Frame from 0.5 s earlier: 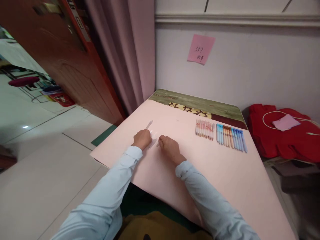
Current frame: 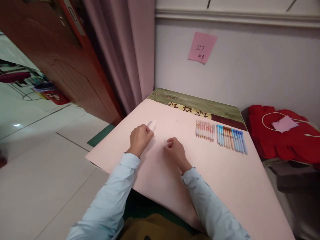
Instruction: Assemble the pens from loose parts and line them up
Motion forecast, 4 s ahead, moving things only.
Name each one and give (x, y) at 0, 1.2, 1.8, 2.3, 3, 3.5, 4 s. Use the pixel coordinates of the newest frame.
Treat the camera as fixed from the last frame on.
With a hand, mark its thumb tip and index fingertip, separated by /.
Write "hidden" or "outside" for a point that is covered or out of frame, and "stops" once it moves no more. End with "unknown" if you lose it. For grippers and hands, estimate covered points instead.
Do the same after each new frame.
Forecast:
white pen refill: (152, 127) (177, 127) (179, 127) (185, 131) (187, 136) stops
translucent pen grip section: (166, 143) (186, 139) (185, 140) (187, 140) stops
translucent pen barrel: hidden (146, 134) (146, 134) (146, 134) (143, 137) (144, 135) (182, 123)
left hand: (152, 134)/(152, 134) (180, 127)/(179, 127) (181, 128)/(179, 127) (187, 133)/(187, 131) (141, 141)/(138, 142) (141, 141)/(139, 138) (183, 127)/(183, 126)
right hand: (166, 147)/(168, 142) (186, 141)/(185, 141) (185, 142)/(184, 141) (187, 140)/(187, 140) stops

